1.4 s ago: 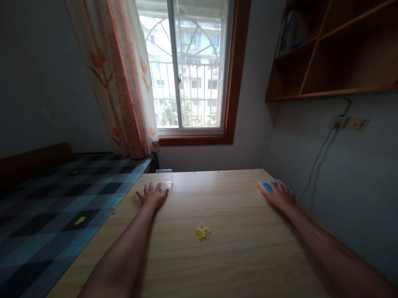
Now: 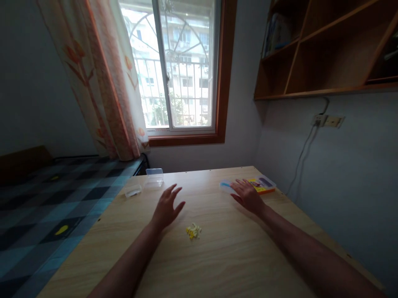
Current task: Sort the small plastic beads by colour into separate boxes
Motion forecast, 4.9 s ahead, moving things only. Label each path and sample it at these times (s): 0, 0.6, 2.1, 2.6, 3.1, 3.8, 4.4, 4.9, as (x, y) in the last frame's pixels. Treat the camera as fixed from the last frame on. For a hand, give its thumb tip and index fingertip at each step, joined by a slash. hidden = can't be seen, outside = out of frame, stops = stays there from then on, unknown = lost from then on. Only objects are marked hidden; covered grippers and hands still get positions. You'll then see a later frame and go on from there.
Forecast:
clear plastic box for blue beads: (228, 186) (191, 217) (204, 222) (203, 223) (183, 233) (199, 208) (140, 214) (131, 197)
left hand: (182, 201)/(181, 188) (192, 217)/(192, 207) (192, 224)/(190, 208) (209, 236)/(198, 215) (207, 237)/(205, 219) (199, 223)/(194, 208) (143, 217)/(147, 214) (130, 206)/(132, 203)
right hand: (232, 194)/(229, 186) (198, 222)/(202, 194) (209, 231)/(207, 198) (212, 227)/(200, 202) (200, 238)/(185, 230) (212, 219)/(211, 193) (227, 213)/(222, 202) (273, 185)/(269, 174)

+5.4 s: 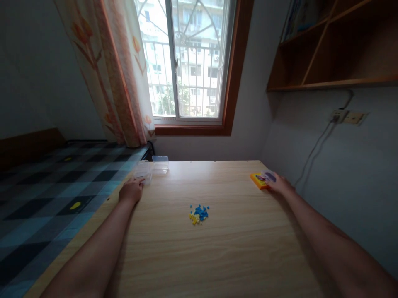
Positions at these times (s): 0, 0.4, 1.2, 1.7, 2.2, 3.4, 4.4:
clear plastic box for dark beads: (271, 176) (250, 171) (208, 204) (209, 205) (209, 204) (201, 209) (207, 200)
left hand: (142, 182)/(144, 179) (153, 181)/(153, 175) (207, 209)/(214, 199) (207, 207)/(213, 200) (207, 208)/(212, 199) (185, 189)/(191, 189) (212, 221)/(202, 200)
right hand: (265, 180)/(272, 173) (250, 177)/(252, 168) (209, 212)/(208, 189) (210, 211)/(209, 186) (210, 210)/(210, 184) (209, 224)/(204, 191) (216, 210)/(201, 192)

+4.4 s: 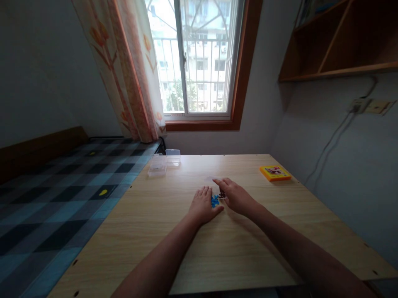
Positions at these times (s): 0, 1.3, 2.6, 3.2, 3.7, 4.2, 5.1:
clear plastic box for dark beads: (218, 187) (227, 182) (173, 165) stops
orange hinged plastic box: (275, 173) (275, 173) (275, 173) (269, 169) (232, 171) (221, 171) (210, 167)
left hand: (222, 207)/(212, 189) (215, 192)/(211, 183) (174, 175)/(174, 177) (182, 176)/(182, 171) (205, 178)/(208, 174) (209, 182)/(210, 170) (198, 162)/(203, 166)
right hand: (226, 197)/(212, 180) (227, 187)/(234, 170) (248, 181)/(246, 171) (269, 178)/(266, 169) (234, 185)/(239, 168) (224, 184)/(228, 165) (222, 183)/(223, 162)

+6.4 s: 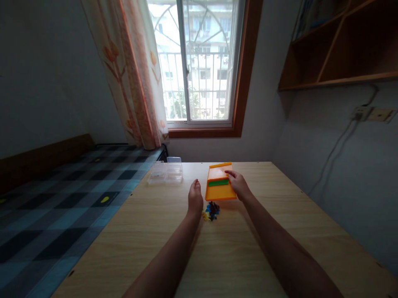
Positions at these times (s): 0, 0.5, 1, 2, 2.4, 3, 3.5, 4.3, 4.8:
orange hinged plastic box: (221, 181) (227, 182) (224, 179) (215, 182) (211, 188) (214, 189) (211, 193) (217, 178) (178, 194)
left hand: (200, 184)/(199, 178) (223, 214)/(210, 195) (224, 208)/(213, 195) (224, 209)/(212, 196) (223, 209)/(215, 196) (224, 209)/(214, 197) (225, 209)/(215, 197) (196, 190)/(195, 185) (163, 199)/(167, 204)
right hand: (228, 175)/(224, 172) (235, 176)/(230, 173) (230, 175)/(224, 170) (223, 187)/(216, 179) (228, 198)/(215, 190) (233, 198)/(219, 193) (230, 200)/(221, 200) (226, 174)/(224, 168) (186, 189)/(184, 183)

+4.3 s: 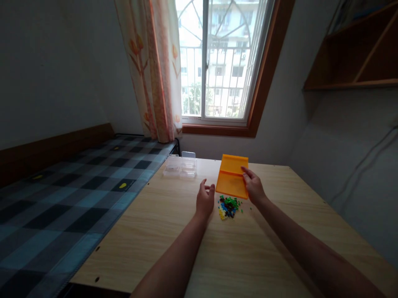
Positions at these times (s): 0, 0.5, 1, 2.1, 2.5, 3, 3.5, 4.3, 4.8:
orange hinged plastic box: (233, 175) (193, 187) (174, 183) stops
pile of small coloured beads: (229, 207) (229, 207) (229, 207) (218, 207) (208, 203) (216, 205) (221, 203) (228, 204) (224, 204)
left hand: (211, 185)/(209, 180) (179, 190)/(181, 196) (160, 187)/(161, 193) (146, 187)/(149, 183) (179, 193)/(181, 191) (214, 211)/(207, 192) (230, 208)/(224, 195) (226, 204)/(231, 203) (223, 195)/(226, 196)
right hand: (243, 173)/(240, 166) (201, 183)/(198, 177) unknown

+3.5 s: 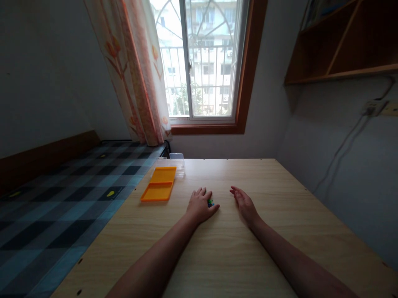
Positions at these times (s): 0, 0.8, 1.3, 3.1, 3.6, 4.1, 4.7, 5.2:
pile of small coloured beads: (210, 202) (216, 202) (212, 203) (160, 226) (145, 226) (150, 222) stops
left hand: (218, 206)/(213, 193) (214, 202)/(219, 200) (210, 194)/(213, 195) unknown
right hand: (235, 191)/(231, 187) (219, 204)/(214, 198) (215, 204)/(213, 196) (153, 236)/(149, 225) (143, 236)/(141, 224) (230, 210)/(228, 197) (225, 196)/(227, 186) (226, 194)/(227, 185)

